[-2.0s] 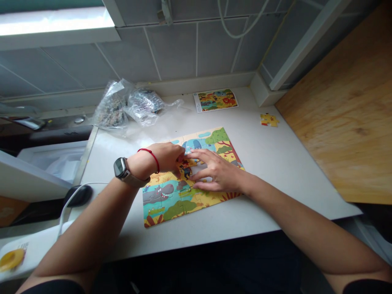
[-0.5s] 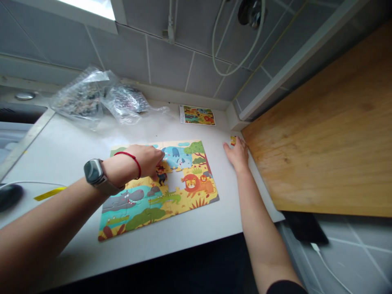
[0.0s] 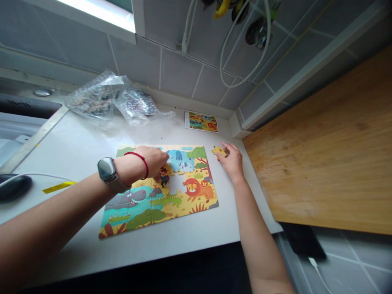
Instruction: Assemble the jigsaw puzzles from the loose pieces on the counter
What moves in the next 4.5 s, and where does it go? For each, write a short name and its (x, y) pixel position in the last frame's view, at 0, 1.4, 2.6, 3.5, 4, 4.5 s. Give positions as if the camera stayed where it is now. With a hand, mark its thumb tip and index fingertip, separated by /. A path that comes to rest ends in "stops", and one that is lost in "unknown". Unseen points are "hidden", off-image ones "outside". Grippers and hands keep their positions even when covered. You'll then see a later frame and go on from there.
yellow puzzle piece: (219, 152) (175, 178) (174, 180) (174, 180) hidden hidden
left hand: (159, 182)/(159, 170) (164, 180)/(161, 169) (169, 184)/(165, 167) (169, 149)/(164, 147) (165, 191)/(160, 165) (186, 195)/(183, 169)
right hand: (217, 152)/(219, 143) (181, 184)/(177, 170) (180, 188)/(175, 174) (181, 171)/(179, 154) (170, 183)/(172, 160) (192, 187)/(193, 166)

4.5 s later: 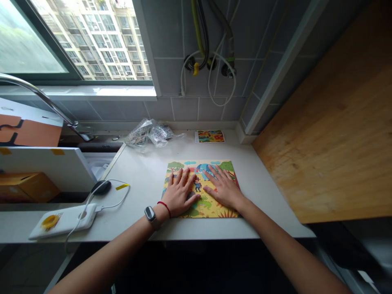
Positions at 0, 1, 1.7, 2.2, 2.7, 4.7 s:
left hand: (199, 195)/(195, 174) (199, 188)/(199, 174) (199, 189)/(200, 174) (196, 169)/(196, 172) (175, 153)/(180, 152) (172, 150)/(178, 152)

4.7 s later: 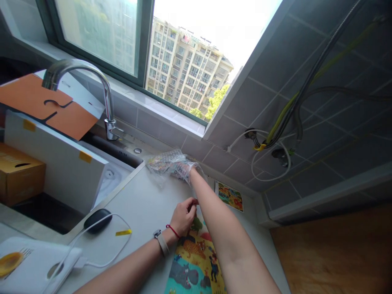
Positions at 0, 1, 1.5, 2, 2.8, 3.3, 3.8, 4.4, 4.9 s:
clear plastic bag: (183, 170) (193, 174) (214, 195) (219, 207) (199, 177) hidden hidden (200, 185) (200, 185)
bunch of teal and pink puzzle pieces: (181, 170) (189, 173) (209, 190) (224, 212) (259, 231) (258, 233) (257, 235) (261, 239) (261, 239)
left hand: (196, 204)/(200, 208) (196, 206)/(200, 207) (198, 201)/(195, 190) (204, 209)/(197, 212) (195, 197)/(189, 194) unknown
right hand: (178, 159)/(180, 158) (181, 172)/(189, 165) (202, 201)/(208, 179) (216, 211)/(217, 192) (256, 221)/(256, 222) unknown

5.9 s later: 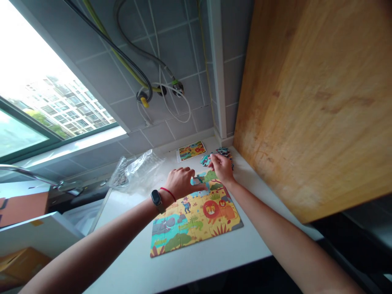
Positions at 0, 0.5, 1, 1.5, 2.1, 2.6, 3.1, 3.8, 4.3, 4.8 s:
bunch of teal and pink puzzle pieces: (219, 155) (219, 155) (219, 155) (219, 155) (219, 155) (219, 155) (219, 155) (219, 155) (213, 160) (216, 161)
teal and white puzzle piece: (198, 180) (200, 190) stops
teal puzzle piece: hidden hidden (202, 161) (191, 175) (197, 179) (195, 180) (195, 181) (196, 181) (193, 184) (193, 184)
left hand: (206, 185)/(193, 179) (198, 167)/(204, 153) (201, 168)/(204, 154) (197, 181)/(189, 175) (198, 204)/(202, 196) (197, 205)/(203, 197) (197, 205)/(202, 198) (198, 204)/(200, 191) (199, 206)/(201, 196) (198, 216)/(211, 200)
right hand: (211, 153)/(208, 161) (225, 146)/(215, 157) (214, 151)/(211, 160) (192, 179)/(193, 175) (199, 175)/(195, 172) (197, 175)/(193, 175) (198, 174)/(193, 175) (196, 177)/(195, 174) (204, 164)/(202, 161) (206, 166)/(204, 161)

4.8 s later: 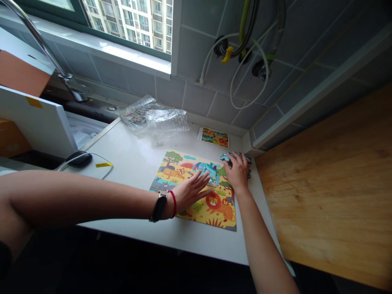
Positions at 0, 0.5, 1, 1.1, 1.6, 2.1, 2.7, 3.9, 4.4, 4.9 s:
teal and white puzzle piece: (212, 178) (212, 178) (212, 178) (212, 178) (212, 178) (212, 178) (212, 178) (204, 189) stops
teal puzzle piece: (211, 169) (211, 169) (211, 169) (211, 169) (211, 169) (211, 169) (203, 181) (204, 177) stops
teal puzzle piece: hidden hidden hidden hidden (225, 159) (216, 160) (199, 170) (196, 176) stops
left hand: (196, 198)/(218, 193) (196, 202)/(217, 199) (203, 202)/(218, 194) (199, 201)/(216, 197) (197, 201)/(215, 196) (196, 206)/(211, 200) (190, 172)/(198, 164) (190, 180)/(193, 178) (191, 179)/(194, 177) (190, 182)/(191, 180)
right hand: (225, 161)/(225, 155) (221, 162)/(221, 154) (192, 182)/(190, 161) (213, 163)/(213, 151) (226, 161)/(224, 156) (218, 164)/(216, 157) (205, 174)/(200, 166) (204, 191)/(201, 173) (202, 187)/(202, 171) (203, 180)/(203, 171)

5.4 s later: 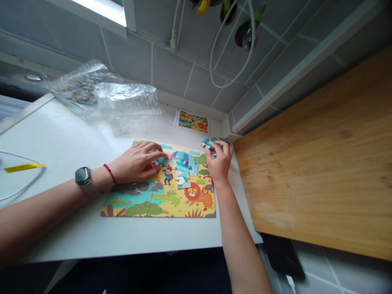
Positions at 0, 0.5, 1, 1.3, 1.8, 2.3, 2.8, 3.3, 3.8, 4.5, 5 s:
teal puzzle piece: (161, 162) (162, 162) (166, 166) (169, 175) (167, 171) (169, 169) (167, 172) (169, 176) (168, 170) (158, 156) (159, 155)
teal patterned puzzle piece: (207, 144) (206, 145) (175, 169) (177, 171) (173, 164) (172, 162) (172, 164) (174, 167) (173, 163) (167, 153) (167, 152)
left hand: (160, 167)/(168, 159) (165, 173)/(172, 170) (163, 169)/(175, 161) (163, 178)/(176, 174) (167, 176)/(169, 169) (168, 172)/(170, 166) (166, 174)/(168, 170) (169, 181)/(170, 175) (167, 172)/(169, 167) (163, 160)/(163, 157) (160, 158)/(162, 156)
right hand: (207, 148)/(205, 142) (207, 149)/(205, 141) (188, 163)/(180, 150) (181, 178)/(176, 159) (180, 181)/(176, 159) (179, 181)/(173, 159) (180, 180)/(175, 158) (180, 179)/(176, 158) (180, 179)/(175, 158) (204, 150)/(207, 142) (213, 146)/(211, 145)

